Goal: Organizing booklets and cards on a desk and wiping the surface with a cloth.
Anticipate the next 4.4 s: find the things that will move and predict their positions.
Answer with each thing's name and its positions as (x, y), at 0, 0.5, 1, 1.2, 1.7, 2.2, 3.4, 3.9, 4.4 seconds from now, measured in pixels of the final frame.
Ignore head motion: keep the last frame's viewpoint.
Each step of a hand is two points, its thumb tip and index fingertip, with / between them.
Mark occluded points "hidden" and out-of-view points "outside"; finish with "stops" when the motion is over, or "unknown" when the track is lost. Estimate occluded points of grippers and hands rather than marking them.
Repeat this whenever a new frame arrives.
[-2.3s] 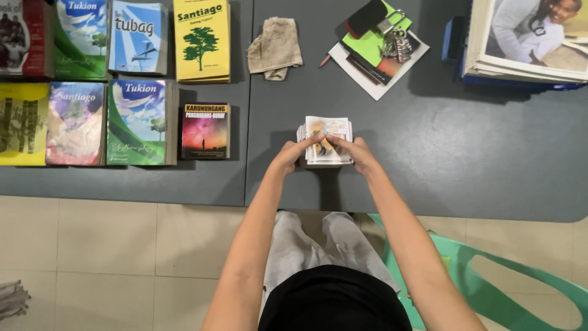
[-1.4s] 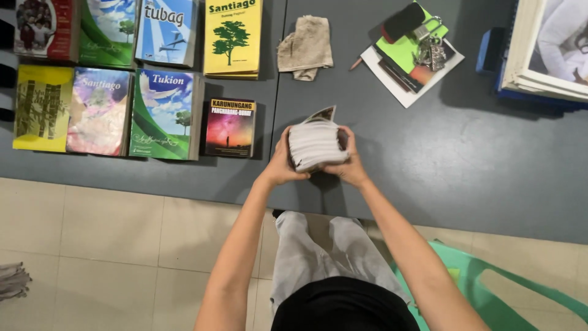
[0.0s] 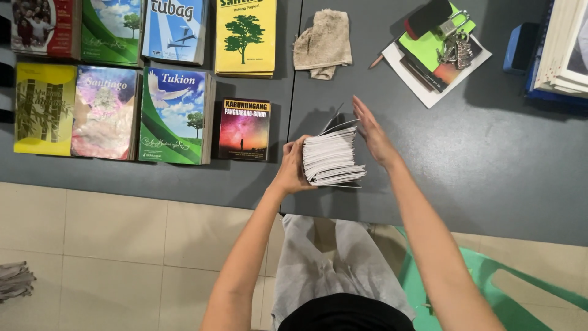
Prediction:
left hand: (319, 186)/(310, 138) (321, 189)/(307, 132) (324, 187)/(301, 128) (324, 186)/(299, 127) (329, 189)/(297, 126) (327, 176)/(297, 128) (327, 199)/(303, 129) (324, 188)/(303, 128) (322, 193)/(302, 126)
right hand: (363, 114)/(352, 99) (345, 121)/(341, 124) (344, 119)/(334, 125) (363, 127)/(340, 121) (359, 131)/(350, 111) (361, 143)/(347, 118) (336, 183)/(357, 129) (336, 172)/(357, 130) (334, 178)/(351, 135)

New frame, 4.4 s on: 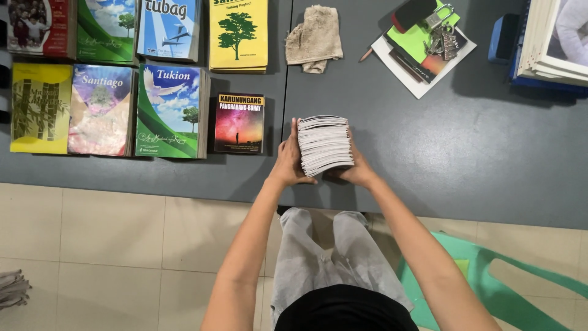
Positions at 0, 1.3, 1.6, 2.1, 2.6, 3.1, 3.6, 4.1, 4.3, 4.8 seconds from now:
stack of white illustrated cards: (324, 144) (325, 148) (325, 140) (322, 137) (321, 136) (320, 132) (316, 131) (270, 119) (258, 121) (256, 123)
left hand: (316, 187)/(292, 121) (311, 173)/(296, 126) (316, 167)/(301, 123) (316, 143)/(308, 143) (314, 142)/(308, 140) (313, 141)/(303, 138) (309, 138)/(300, 132) (260, 128)/(251, 122) (250, 129)/(243, 125) (251, 130)/(226, 111)
right hand: (327, 172)/(342, 129) (331, 168)/(345, 127) (328, 165)/(338, 132) (328, 150)/(329, 140) (326, 150)/(329, 142) (325, 148)/(326, 140) (321, 146)/(324, 138) (274, 137)/(281, 127) (261, 138)/(269, 130) (256, 138)/(268, 117)

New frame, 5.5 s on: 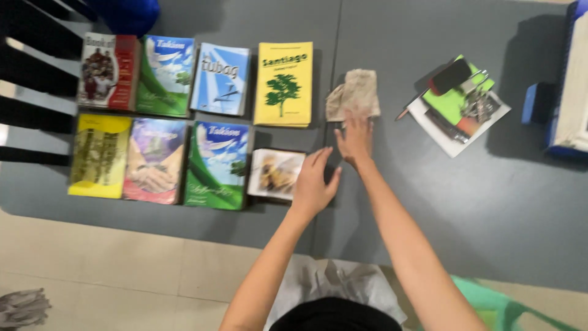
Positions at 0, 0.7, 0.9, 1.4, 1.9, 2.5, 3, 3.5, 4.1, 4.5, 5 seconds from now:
beige cloth: (355, 95) (387, 148) (371, 107) (359, 128) (408, 169) (526, 212) (379, 195) (371, 117) (443, 180) (438, 194) (438, 194)
black and red eraser: (449, 76) (449, 76) (449, 76) (449, 76) (449, 76) (449, 76) (449, 76) (449, 76) (449, 76) (456, 54) (390, 87)
padlock and keys: (476, 97) (476, 97) (476, 97) (476, 97) (476, 97) (476, 97) (476, 97) (476, 97) (476, 97) (486, 73) (428, 90)
green, black and pink folded papers: (455, 97) (455, 97) (455, 97) (455, 97) (455, 97) (455, 97) (455, 97) (455, 97) (455, 97) (463, 71) (408, 95)
Wisdom for Life booklet: (465, 122) (465, 122) (465, 122) (465, 122) (465, 122) (465, 122) (465, 122) (465, 122) (465, 122) (482, 96) (440, 110)
white booklet: (453, 145) (453, 145) (453, 145) (453, 145) (453, 145) (453, 145) (453, 145) (453, 145) (453, 145) (466, 122) (420, 138)
brown pencil: (402, 114) (402, 114) (402, 114) (402, 114) (402, 114) (402, 114) (402, 114) (402, 114) (395, 127) (390, 135) (385, 145)
left hand: (338, 170)/(330, 148) (351, 169)/(338, 151) (352, 169)/(337, 151) (352, 166)/(335, 146) (345, 203)/(339, 183) (348, 213)/(346, 198) (361, 193)/(358, 177) (367, 146)/(359, 130) (437, 97)/(433, 83) (425, 82)/(419, 74) (378, 120)/(373, 117)
right hand: (338, 129)/(347, 108) (363, 180)/(369, 148) (353, 131)/(355, 106) (341, 153)/(345, 127) (384, 177)/(406, 157) (504, 196)/(540, 194) (364, 215)/(368, 190) (355, 140)/(362, 112) (439, 193)/(446, 166) (468, 118)/(497, 103) (434, 129)/(451, 110)

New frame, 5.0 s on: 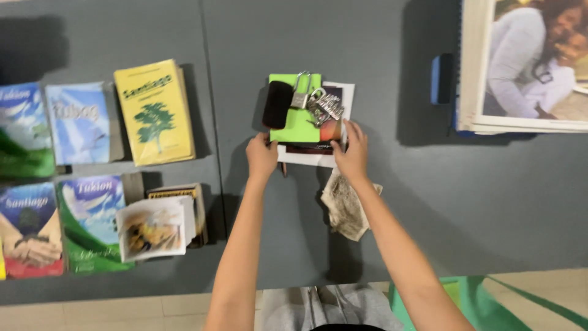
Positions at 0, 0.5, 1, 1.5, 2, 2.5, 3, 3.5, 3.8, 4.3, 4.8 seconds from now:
black and red eraser: (277, 104) (232, 161) (232, 170) (234, 170) (238, 167) (237, 171) (250, 174) (128, 183) (37, 227) (2, 254) outside
padlock and keys: (317, 101) (263, 149) (254, 165) (259, 158) (250, 162) (271, 163) (264, 171) (126, 195) (16, 244) (8, 242) (13, 231)
green, black and pink folded papers: (296, 110) (248, 161) (245, 174) stops
Wisdom for Life booklet: (324, 127) (279, 172) (269, 177) stops
white booklet: (314, 159) (276, 204) (268, 216) stops
brown pencil: (283, 169) (253, 221) (249, 232) stops
left hand: (275, 140)/(269, 137) (240, 195)/(233, 192) (236, 208)/(232, 204) (228, 188)/(210, 173) (240, 180)/(224, 171) (241, 184)/(223, 178) (246, 185)/(235, 180) (107, 210)/(113, 192) (15, 250)/(33, 234) outside outside
right hand: (333, 142)/(347, 119) (291, 180)/(297, 157) (266, 182)/(270, 151) (266, 162)/(279, 145) (249, 179)/(251, 154) (267, 172)/(274, 155) (259, 182)/(268, 161) (137, 208)/(136, 180) (34, 252)/(25, 228) (8, 247)/(12, 226) (17, 244)/(14, 223)

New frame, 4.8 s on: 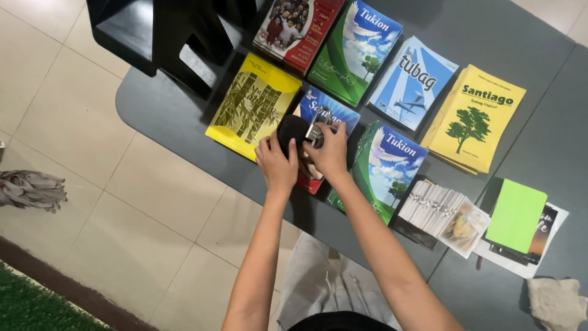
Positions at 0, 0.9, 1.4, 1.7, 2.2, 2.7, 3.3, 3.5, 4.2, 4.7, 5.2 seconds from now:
green, black and pink folded papers: (516, 216) (516, 216) (508, 205) (491, 213) (518, 228) (528, 236) (551, 242) (540, 240) (559, 251) (533, 244) outside
left hand: (293, 141)/(275, 131) (440, 167)/(438, 147) (511, 225)/(512, 202) (482, 210)/(473, 192) (498, 225)/(490, 216) (513, 233)/(506, 222) (504, 227)/(496, 220) (524, 236)/(514, 225) (495, 223)/(489, 216) (503, 227)/(500, 220) (580, 263)/(583, 234)
right hand: (306, 144)/(318, 125) (457, 163)/(468, 141) (495, 223)/(527, 214) (501, 228)/(518, 217) (531, 236)/(522, 226) (529, 241)/(524, 233) (559, 248)/(552, 236) (543, 245)/(532, 235) (563, 256)/(546, 245) (533, 247)/(531, 236) (558, 256)/(573, 256)

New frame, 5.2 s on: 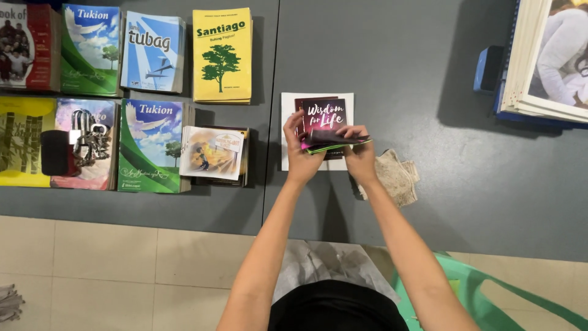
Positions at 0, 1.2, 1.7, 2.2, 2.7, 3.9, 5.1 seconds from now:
black and red eraser: (57, 153) (57, 153) (52, 160) (33, 172) (21, 162) outside outside
green, black and pink folded papers: (333, 143) (176, 111) (100, 152) (54, 139) (26, 149) outside outside
Wisdom for Life booklet: (323, 122) (323, 122) (323, 122) (323, 122) (323, 122) (303, 128) (318, 140)
left hand: (327, 140)/(302, 114) (165, 137)/(154, 121) (66, 180)/(63, 172) (41, 184)/(6, 178) (32, 175)/outside (280, 142)/(276, 129) (285, 151)/(287, 139)
right hand: (338, 141)/(346, 135) (211, 137)/(211, 112) (126, 164)/(128, 147) (82, 153)/(87, 135) (57, 169)/(62, 154) (300, 137)/(326, 126) (326, 143)/(334, 137)

